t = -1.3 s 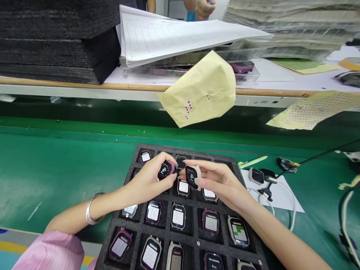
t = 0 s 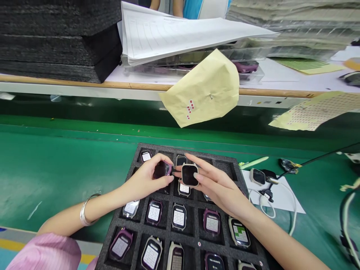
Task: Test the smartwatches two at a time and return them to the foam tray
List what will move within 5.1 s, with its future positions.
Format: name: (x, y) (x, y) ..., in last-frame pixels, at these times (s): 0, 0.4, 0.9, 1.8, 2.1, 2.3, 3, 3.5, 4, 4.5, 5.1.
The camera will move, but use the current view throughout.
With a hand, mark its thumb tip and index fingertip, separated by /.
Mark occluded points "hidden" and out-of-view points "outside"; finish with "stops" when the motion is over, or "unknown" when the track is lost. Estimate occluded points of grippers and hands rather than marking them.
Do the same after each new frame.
purple smartwatch: (163, 171) (163, 178) (162, 179) (161, 177) (161, 177) (161, 177) (159, 178) (165, 169) (167, 171) stops
white smartwatch: (190, 175) (192, 186) (192, 184) (194, 186) (196, 189) (196, 187) (197, 187) (195, 175) (194, 178) (193, 179) (200, 162)
left hand: (172, 176)/(172, 165) (169, 184)/(173, 176) (168, 186)/(173, 177) (168, 184)/(172, 176) (168, 184)/(172, 176) (169, 181)/(171, 174) (169, 184)/(170, 175) (167, 170)/(175, 158) (167, 174)/(177, 160) (169, 172)/(175, 162) (172, 170)/(173, 164)
right hand: (195, 173)/(185, 153) (193, 196)/(187, 175) (195, 194)/(187, 173) (196, 195)/(189, 175) (198, 199)/(189, 178) (198, 196)/(190, 176) (199, 194)/(191, 174) (198, 169)/(188, 157) (193, 174)/(186, 156) (191, 190)/(183, 158) (197, 169)/(193, 155)

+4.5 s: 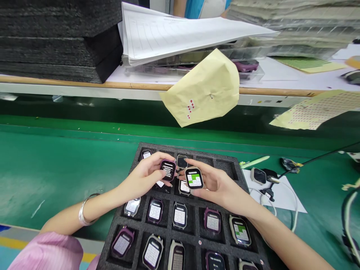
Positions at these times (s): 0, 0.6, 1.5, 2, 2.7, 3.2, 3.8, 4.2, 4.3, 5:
purple smartwatch: (168, 170) (166, 172) (163, 165) (158, 161) (159, 165) (163, 170) (164, 171) (163, 169) (164, 170) (161, 167)
white smartwatch: (194, 178) (201, 162) hidden hidden hidden hidden hidden hidden hidden hidden
white smartwatch: (182, 161) (182, 161) (184, 163) (205, 168) (187, 177) (190, 183) (191, 188) (193, 189) (192, 190) (187, 186)
left hand: (170, 171)/(176, 161) (173, 169)/(174, 163) (167, 170)/(171, 152) (164, 157)/(169, 150) (164, 164)/(170, 154) (166, 178)/(172, 159) (167, 182)/(173, 158) (167, 181)/(173, 157) (167, 181)/(173, 157) (166, 177)/(171, 156)
right hand: (191, 189)/(183, 158) (197, 168)/(193, 154) (179, 163)/(180, 163) (194, 156)/(190, 156) (194, 174)/(180, 156) (199, 181)/(183, 161) (205, 185)/(186, 165) (206, 185)/(186, 165) (205, 185)/(186, 165) (200, 180)/(182, 160)

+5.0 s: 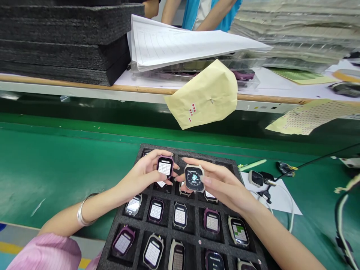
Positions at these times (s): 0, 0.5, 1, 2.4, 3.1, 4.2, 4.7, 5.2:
purple smartwatch: (165, 167) (162, 163) (164, 167) (166, 166) (167, 170) hidden hidden (137, 156)
white smartwatch: (194, 178) (190, 173) (192, 176) (198, 175) outside hidden hidden (208, 168)
left hand: (169, 175)/(174, 156) (167, 170)/(170, 155) (168, 174)/(172, 157) (169, 163)/(176, 156) (174, 167)/(179, 159) unknown
right hand: (201, 178)/(185, 159) (195, 171)/(185, 155) (194, 175)/(186, 159) (199, 172)/(191, 157) unknown

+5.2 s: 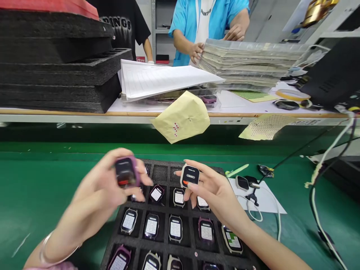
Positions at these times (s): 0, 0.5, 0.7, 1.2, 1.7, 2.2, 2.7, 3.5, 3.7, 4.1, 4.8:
purple smartwatch: (127, 172) (157, 184) (158, 184) (155, 181) (153, 181) (153, 179) (152, 179) (159, 172) stops
white smartwatch: (194, 177) (194, 177) (194, 177) (194, 177) (194, 177) (194, 177) (194, 177) (194, 177) (194, 176) (196, 169) (189, 168)
white smartwatch: (190, 176) (194, 179) (194, 179) (187, 178) (189, 182) (183, 186) (176, 175) stops
purple smartwatch: (141, 169) (141, 169) (141, 169) (141, 169) (141, 169) (141, 169) (141, 169) (141, 169) (141, 170) (141, 169) (158, 164)
left hand: (135, 188)/(142, 159) (167, 193)/(165, 175) (164, 187)/(166, 175) (162, 189)/(163, 171) (163, 184)/(162, 173) (163, 186)/(160, 169) (163, 190)/(158, 171) (147, 173)/(152, 166) (139, 174)/(141, 169) (146, 174)/(144, 168) (162, 178)/(165, 162)
right hand: (189, 182)/(185, 159) (192, 179)/(187, 164) (192, 175)/(188, 166) (188, 185)/(183, 162) (191, 179)/(183, 167) (185, 195)/(177, 171) (174, 183)/(170, 161) (201, 179)/(191, 171) (198, 180)/(190, 171) (195, 177)/(191, 162) (189, 168)/(183, 153)

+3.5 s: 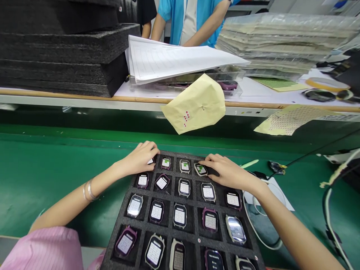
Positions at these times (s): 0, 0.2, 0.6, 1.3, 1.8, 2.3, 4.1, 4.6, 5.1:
white smartwatch: (201, 169) (201, 169) (205, 162) (199, 161) (202, 168) (201, 171) hidden hidden (202, 164)
purple smartwatch: (151, 160) (150, 159) (150, 158) (177, 154) (176, 157) (170, 159) hidden hidden hidden
left hand: (154, 163)/(159, 156) (146, 163)/(148, 158) (153, 163)/(151, 157) (173, 169)/(176, 153) (175, 160)/(178, 148) (169, 162)/(175, 145) unknown
right hand: (209, 172)/(199, 164) (206, 173)/(198, 163) (206, 170)/(201, 155) (202, 161)/(195, 144) (208, 159)/(197, 147) (207, 166)/(196, 151) unknown

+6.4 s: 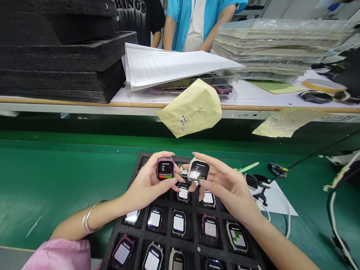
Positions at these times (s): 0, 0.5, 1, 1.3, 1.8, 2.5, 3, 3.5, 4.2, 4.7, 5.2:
white smartwatch: (199, 172) (199, 177) (194, 177) (194, 173) (196, 165) (197, 173) (197, 173) (197, 173) hidden hidden hidden
purple smartwatch: (165, 169) (164, 170) (162, 170) (157, 169) (153, 159) (145, 163) (145, 163) (145, 163) hidden hidden hidden
purple smartwatch: (141, 186) (141, 186) (141, 186) (141, 186) (141, 186) (141, 186) (142, 184) (141, 189) (151, 165) (161, 161) (162, 168)
purple smartwatch: (160, 189) (160, 189) (160, 189) (160, 189) (160, 189) (160, 189) (155, 187) (156, 188) (174, 166) (190, 169) (197, 175)
left hand: (177, 178)/(175, 154) (173, 171)/(174, 160) (173, 186)/(172, 156) (169, 177)/(168, 154) (158, 166)/(158, 149) (140, 180)/(142, 175) (141, 190)/(138, 181) (139, 188)/(140, 181) (152, 166)/(160, 160) (167, 167)/(171, 153) (166, 166)/(170, 157)
right hand: (200, 176)/(194, 152) (202, 172)/(192, 159) (194, 188)/(187, 159) (193, 184)/(188, 158) (194, 170)/(192, 159) (171, 188)/(170, 182) (158, 191)/(159, 186) (160, 192)/(158, 182) (175, 173)/(169, 156) (190, 174)/(185, 150) (199, 167)/(189, 155)

